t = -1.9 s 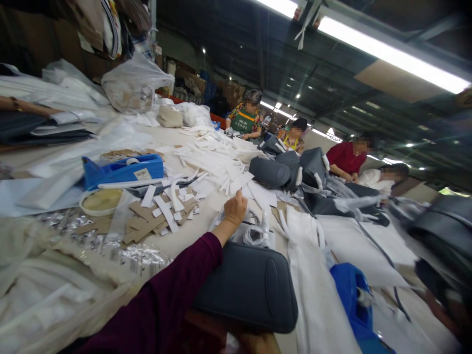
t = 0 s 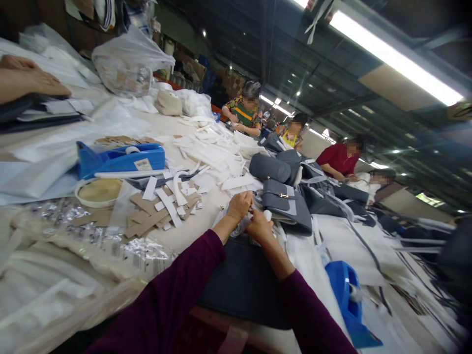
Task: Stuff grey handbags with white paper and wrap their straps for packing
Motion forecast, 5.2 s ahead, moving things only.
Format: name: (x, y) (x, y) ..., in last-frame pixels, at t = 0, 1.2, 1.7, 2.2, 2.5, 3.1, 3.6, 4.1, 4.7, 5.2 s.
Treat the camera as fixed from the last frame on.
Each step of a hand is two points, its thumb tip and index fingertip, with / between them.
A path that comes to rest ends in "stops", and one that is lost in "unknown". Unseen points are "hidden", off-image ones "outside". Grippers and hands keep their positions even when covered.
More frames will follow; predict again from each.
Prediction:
grey handbag: (243, 275) (247, 280) (253, 278) (255, 281) (254, 281) (252, 280) (251, 279) (248, 283) (247, 282) (244, 281)
clear plastic wrapping strip: (246, 218) (241, 244) (246, 251) (250, 258) (247, 263) (246, 263) (249, 268) (246, 273) stops
short piece of clear tape: (235, 341) (235, 341) (235, 341) (235, 341) (235, 341) (235, 341) (235, 341) (235, 341) (230, 342) (220, 347)
left hand: (251, 193)/(253, 205) (264, 219)/(258, 224) (266, 220)/(260, 224) (251, 235)/(255, 237) (247, 239)/(252, 244) (245, 236)/(247, 242) (241, 263)/(258, 266) (238, 293)/(256, 283) stops
right hand: (250, 228)/(248, 217) (239, 261)/(240, 252) (255, 264)/(244, 254) (258, 273)/(244, 264) (255, 280)/(241, 270) (247, 288)/(235, 280) (239, 318)/(232, 296) outside/(246, 337) outside outside

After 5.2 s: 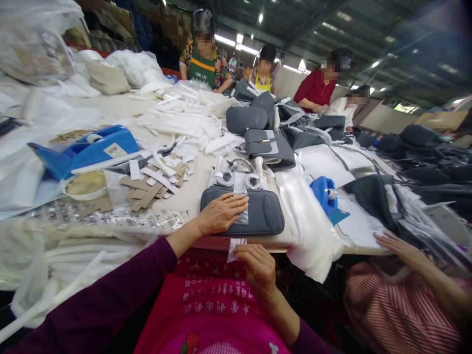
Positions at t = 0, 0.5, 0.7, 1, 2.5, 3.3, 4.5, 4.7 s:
grey handbag: (243, 208) (242, 204) (242, 204) (243, 204) (253, 203) (244, 204) (248, 201) (250, 205)
clear plastic wrapping strip: (240, 202) (240, 195) (240, 195) (241, 195) (251, 197) (242, 192) (244, 193) (248, 200)
short piece of clear tape: (237, 250) (242, 222) (241, 221) (240, 220) (237, 242) (240, 214) (241, 218) (244, 221)
left hand: (240, 217)/(251, 205) (234, 219)/(248, 212) (235, 221)/(243, 205) (237, 228)/(245, 205) (234, 224)/(252, 211) (237, 223)/(244, 202) (243, 229)/(251, 218) (241, 226)/(251, 218)
right hand: (246, 252)/(236, 259) (246, 210)/(242, 214) (247, 210)/(243, 214) (246, 211)/(242, 216) (253, 257)/(241, 260) (248, 204)/(246, 209) (248, 202)/(245, 200) (284, 193)/(279, 191)

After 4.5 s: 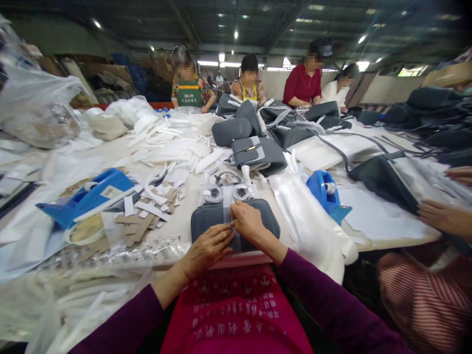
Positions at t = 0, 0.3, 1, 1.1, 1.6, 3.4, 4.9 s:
clear plastic wrapping strip: (229, 210) (234, 218) (232, 214) (232, 215) (233, 215) (230, 221) (230, 221)
strip of clear tape: hidden hidden (342, 189) (348, 191) (349, 219) hidden hidden
left hand: (232, 249)/(238, 237) (231, 247)/(239, 236) (230, 248)/(239, 235) (230, 248)/(239, 234) (229, 247)/(239, 234) (230, 247)/(238, 236) (204, 216)/(196, 205)
right hand: (236, 219)/(233, 217) (267, 204)/(262, 203) (345, 191)/(349, 190) (351, 196)/(355, 194) (351, 223)/(351, 226) unknown

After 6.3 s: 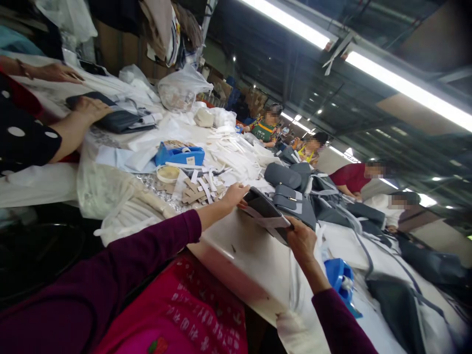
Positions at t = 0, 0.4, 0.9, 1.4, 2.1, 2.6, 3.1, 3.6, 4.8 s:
grey handbag: (267, 213) (268, 209) (273, 208) (283, 211) (288, 216) (284, 217) (281, 217) (268, 234) (260, 239)
clear plastic wrapping strip: (269, 212) (276, 213) (277, 210) (279, 202) (278, 205) (270, 206) (266, 208) (258, 228) (247, 241)
left hand: (250, 187)/(248, 188) (269, 214)/(272, 211) (281, 207)/(282, 204) (279, 205)/(280, 205) (280, 204)/(285, 206) (269, 204)/(270, 207) (263, 208)/(271, 207) (241, 239)/(255, 238) (286, 230)/(293, 237)
right hand: (289, 224)/(283, 215) (286, 214)/(284, 210) (285, 212)/(283, 208) (280, 210)/(280, 206) (282, 210)/(279, 211) (278, 212)/(274, 212) (277, 213)/(274, 212) (262, 256)/(255, 245) (288, 256)/(292, 247)

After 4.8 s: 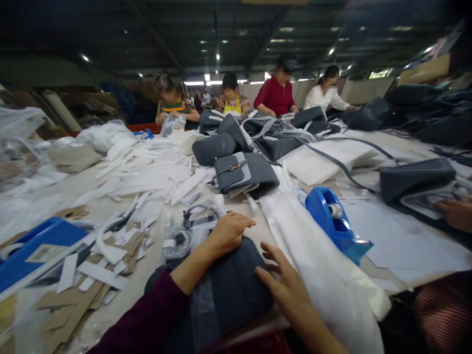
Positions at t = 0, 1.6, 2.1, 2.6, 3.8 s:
grey handbag: (212, 285) (202, 267) (208, 275) (214, 285) (265, 263)
white foam strip: (188, 187) (188, 187) (182, 196) (222, 170) (285, 244)
left hand: (241, 228)/(255, 227) (256, 254)/(243, 257) unknown

